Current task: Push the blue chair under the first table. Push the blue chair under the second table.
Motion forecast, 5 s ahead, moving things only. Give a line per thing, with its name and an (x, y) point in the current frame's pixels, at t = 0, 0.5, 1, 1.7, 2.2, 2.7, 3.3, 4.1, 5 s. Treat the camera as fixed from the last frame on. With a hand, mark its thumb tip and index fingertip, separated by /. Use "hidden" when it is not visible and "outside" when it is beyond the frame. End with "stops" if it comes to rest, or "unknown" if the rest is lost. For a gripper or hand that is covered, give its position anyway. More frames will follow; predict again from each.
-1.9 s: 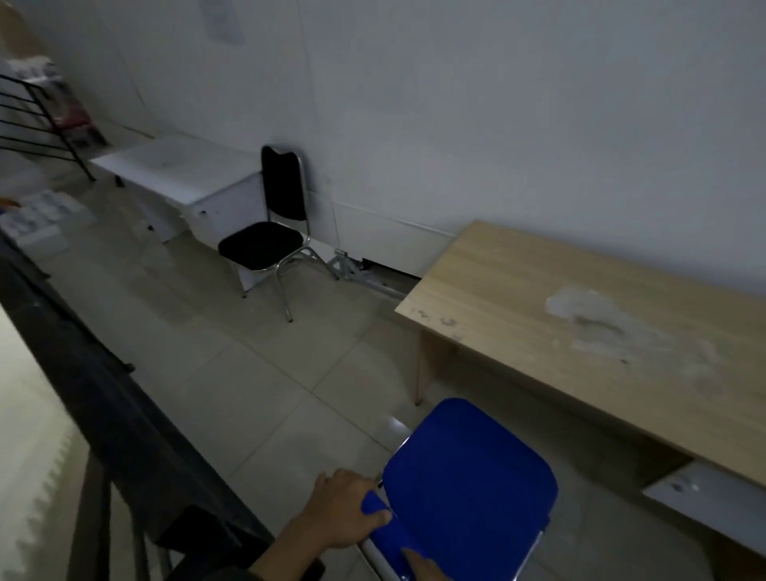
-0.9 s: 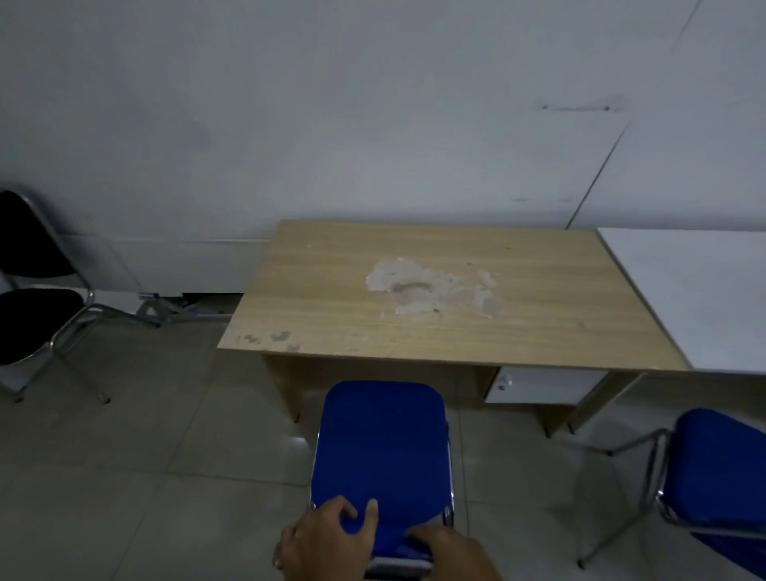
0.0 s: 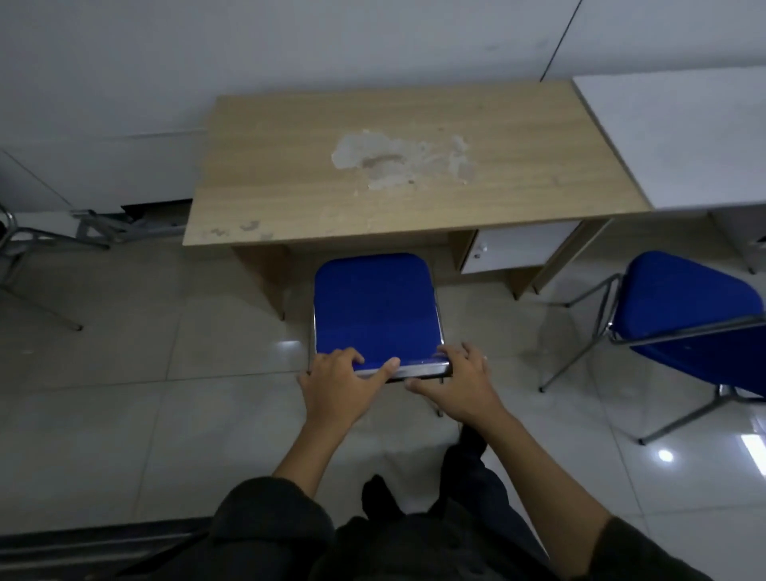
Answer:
blue chair with chrome frame: (376, 323) (377, 321) (373, 300) (369, 284) (362, 282) (364, 275) (369, 271) stops
blue chair with chrome frame: (694, 321) (694, 321) (694, 321) (694, 321) (694, 321) (694, 321) (694, 321) (694, 321) outside
left hand: (394, 357)/(363, 364) (388, 353)/(355, 351) (376, 299)/(346, 303) (369, 222)/(341, 237) (362, 219)/(334, 234) (387, 255)/(363, 240) (595, 281)/(580, 269) outside outside
right hand: (407, 382)/(438, 349) (406, 360)/(438, 333) (393, 308)/(421, 289) (383, 233)/(410, 226) (375, 230)/(404, 227) (399, 241)/(418, 220) (605, 282)/(603, 272) outside outside

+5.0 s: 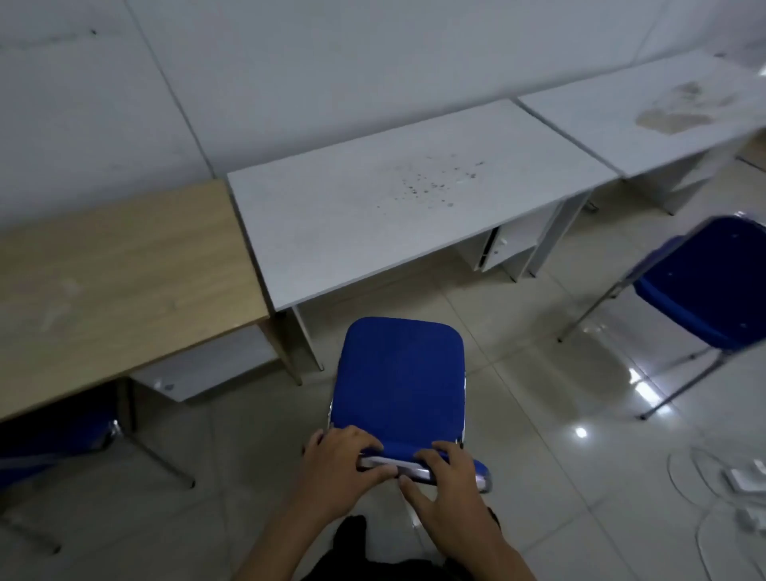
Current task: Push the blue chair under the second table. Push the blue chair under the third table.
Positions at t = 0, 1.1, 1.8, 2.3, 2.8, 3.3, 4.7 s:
blue chair with chrome frame: (401, 401) (427, 356) (414, 322) (403, 295) (408, 283) (392, 287) hidden
left hand: (397, 463)/(383, 448) (517, 379)/(469, 378) (483, 313)/(442, 323) (437, 251)/(405, 264) (433, 231)/(403, 246) (495, 228)/(484, 226) outside
right hand: (398, 478)/(410, 458) (523, 385)/(521, 354) (485, 322)/(487, 298) (444, 257)/(448, 243) (439, 242)/(443, 228) (496, 227)/(493, 219) outside

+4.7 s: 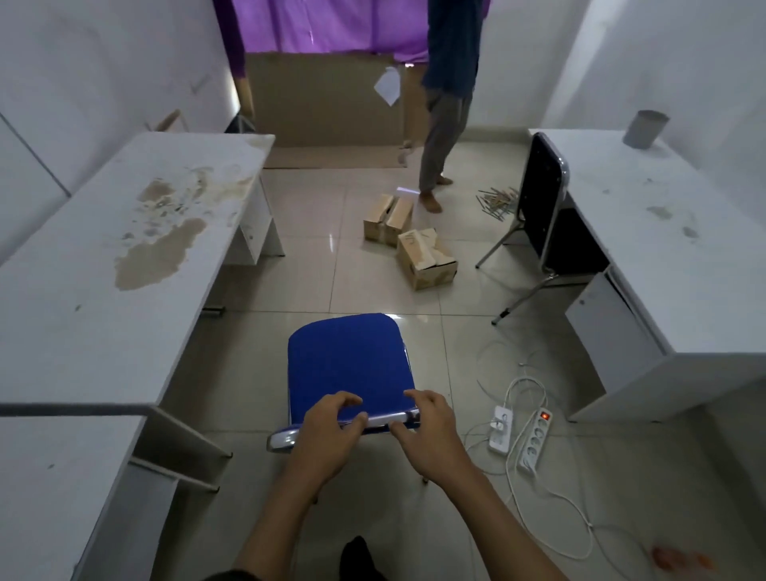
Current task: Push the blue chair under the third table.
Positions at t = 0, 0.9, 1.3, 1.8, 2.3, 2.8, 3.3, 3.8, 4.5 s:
blue chair with chrome frame: (351, 381) (335, 360) (318, 339) (289, 334) (268, 332) (260, 332) (260, 329) (250, 332) (231, 332)
left hand: (364, 414)/(362, 402) (342, 351)/(322, 368) (343, 305)/(325, 331) (324, 272)/(313, 301) (306, 247)/(304, 274) (296, 230)/(294, 262) (303, 218)/(287, 260) (276, 225)/(266, 259) (226, 226)/(219, 261)
right hand: (392, 422)/(404, 390) (361, 363)/(363, 346) (360, 316)/(359, 306) (341, 280)/(331, 268) (321, 250)/(307, 243) (311, 231)/(296, 231) (306, 219)/(295, 224) (281, 225)/(272, 223) (229, 225)/(227, 225)

